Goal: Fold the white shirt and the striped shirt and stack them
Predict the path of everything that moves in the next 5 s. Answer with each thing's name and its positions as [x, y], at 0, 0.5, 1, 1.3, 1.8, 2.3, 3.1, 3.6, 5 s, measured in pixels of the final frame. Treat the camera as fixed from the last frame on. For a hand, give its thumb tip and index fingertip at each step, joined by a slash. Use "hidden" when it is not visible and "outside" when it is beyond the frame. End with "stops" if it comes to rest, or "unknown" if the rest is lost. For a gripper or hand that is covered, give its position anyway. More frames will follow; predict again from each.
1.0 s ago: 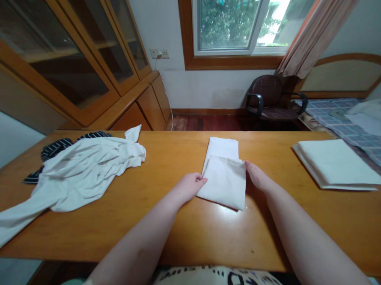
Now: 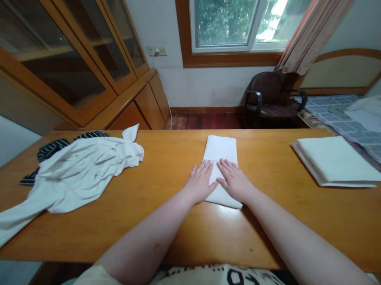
small folded white garment: [221, 168] [219, 170] [218, 170] [219, 170] [218, 167] [219, 171] [220, 168] [216, 163] [215, 160]
right hand: [217, 178]/[218, 163] [224, 172]/[229, 154] [214, 185]/[221, 164] [217, 182]/[226, 162] [217, 191]/[219, 163] [230, 206]/[223, 168] [236, 171]/[226, 165] [232, 187]/[224, 167] [227, 162]/[229, 161]

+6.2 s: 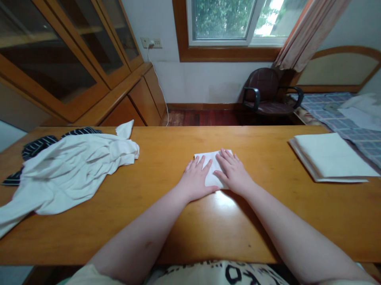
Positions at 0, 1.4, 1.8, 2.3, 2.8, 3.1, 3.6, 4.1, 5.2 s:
small folded white garment: [214, 169] [215, 177] [213, 176] [211, 175] [208, 176] [213, 177] stops
left hand: [218, 186]/[211, 161] [206, 171]/[205, 162] [212, 178]/[206, 161] [223, 189]/[210, 162] [216, 190]/[195, 162] [219, 193]/[205, 160] [218, 177]/[208, 157] [207, 181]/[192, 163] [204, 169]/[208, 163]
right hand: [217, 170]/[219, 155] [228, 162]/[227, 162] [222, 168]/[226, 174] [225, 169]/[219, 156] [219, 173]/[218, 160] [218, 170]/[214, 155] [218, 170]/[220, 156] [224, 167]/[227, 156] [223, 167]/[228, 149]

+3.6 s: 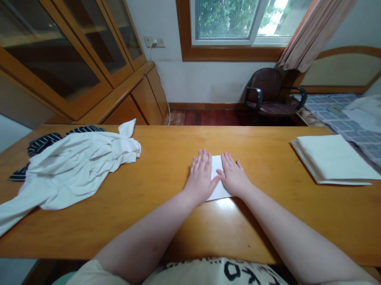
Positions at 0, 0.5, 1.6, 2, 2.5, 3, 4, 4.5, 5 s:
small folded white garment: [216, 176] [215, 177] [214, 177] [216, 178] [219, 198] [214, 174] hidden hidden [354, 154]
left hand: [219, 177]/[209, 157] [208, 181]/[193, 163] [205, 169]/[208, 162] [200, 167]/[208, 162] [207, 184]/[216, 173] [202, 167]/[204, 156] [197, 161]/[203, 156] stops
right hand: [219, 169]/[221, 156] [225, 167]/[228, 156] [224, 167]/[229, 149] [229, 165]/[221, 164] [227, 172]/[224, 175] [234, 162]/[219, 162] unknown

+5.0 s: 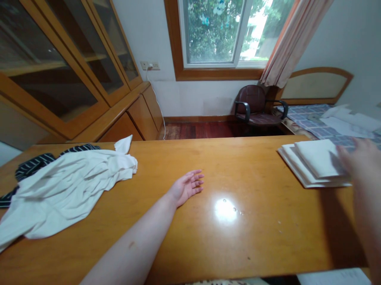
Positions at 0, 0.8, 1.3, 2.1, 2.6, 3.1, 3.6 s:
white long-sleeved shirt: [67, 188] [67, 188] [67, 188] [73, 177] [95, 162] [170, 169] [172, 168]
left hand: [194, 174]/[199, 171] [195, 175]/[200, 173] [174, 171]/[171, 160] [97, 176]/[91, 178] [99, 172]/[100, 170] [189, 182]/[190, 174] [183, 179]/[184, 177]
right hand: [336, 143]/[353, 139] [234, 154]/[233, 160] [219, 164]/[224, 171] [218, 164]/[223, 171] [218, 163]/[223, 170] [220, 161]/[221, 168] [218, 164]/[218, 165]

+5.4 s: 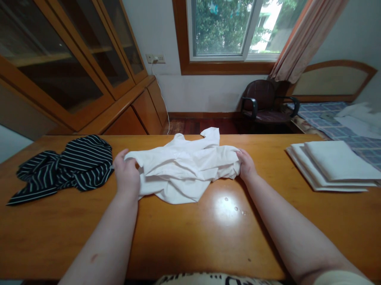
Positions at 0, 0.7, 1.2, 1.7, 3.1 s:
white long-sleeved shirt: [182, 169] [187, 170] [188, 168] [194, 169] [193, 164]
right hand: [236, 152]/[232, 152] [216, 170]/[210, 163] [208, 172]/[204, 163] [216, 165]/[214, 167] [216, 167]/[216, 158]

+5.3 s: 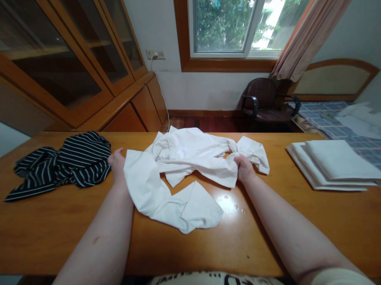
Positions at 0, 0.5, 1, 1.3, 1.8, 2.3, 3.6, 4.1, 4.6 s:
white long-sleeved shirt: [190, 154] [191, 151] [196, 151] [196, 152] [196, 155] [198, 151] [196, 156] [191, 159] [190, 157]
left hand: [134, 152]/[133, 149] [170, 173]/[164, 156] [141, 157]/[136, 146] [181, 171]/[183, 154] [171, 168]/[179, 157] [165, 161]/[169, 160] [186, 177]/[188, 180] [174, 172]/[167, 183] [191, 183]/[196, 178]
right hand: [237, 153]/[230, 160] [213, 172]/[209, 164] [216, 162]/[212, 168] [212, 170]/[211, 164] [216, 165]/[215, 156] [224, 157]/[224, 160] [221, 159]/[221, 162] [234, 151]/[232, 154] [218, 162]/[218, 163]

